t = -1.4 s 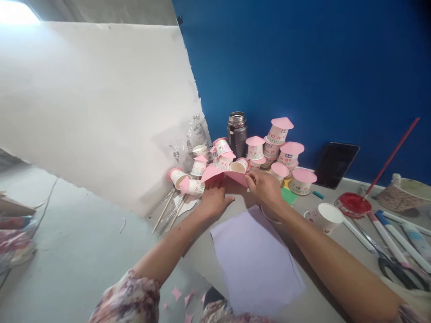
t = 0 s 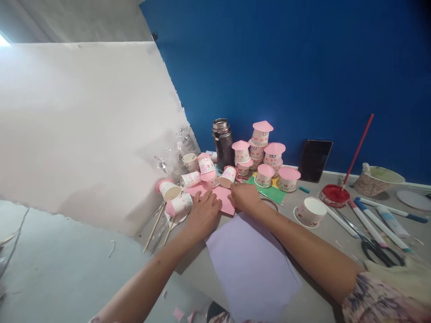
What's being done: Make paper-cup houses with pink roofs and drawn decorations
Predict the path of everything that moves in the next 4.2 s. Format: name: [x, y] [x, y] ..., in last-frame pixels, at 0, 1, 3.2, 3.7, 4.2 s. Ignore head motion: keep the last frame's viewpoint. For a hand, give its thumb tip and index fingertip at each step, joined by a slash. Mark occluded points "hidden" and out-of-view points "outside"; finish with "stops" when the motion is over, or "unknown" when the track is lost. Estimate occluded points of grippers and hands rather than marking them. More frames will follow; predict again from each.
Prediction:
dark metal thermos: [223, 143] [223, 143] outside outside outside
left hand: [213, 208]/[219, 207] [218, 206]/[219, 210] [217, 200]/[220, 197] [217, 201]/[221, 201] [217, 205]/[219, 207]
right hand: [230, 195]/[234, 190] [225, 169]/[228, 168] outside unknown

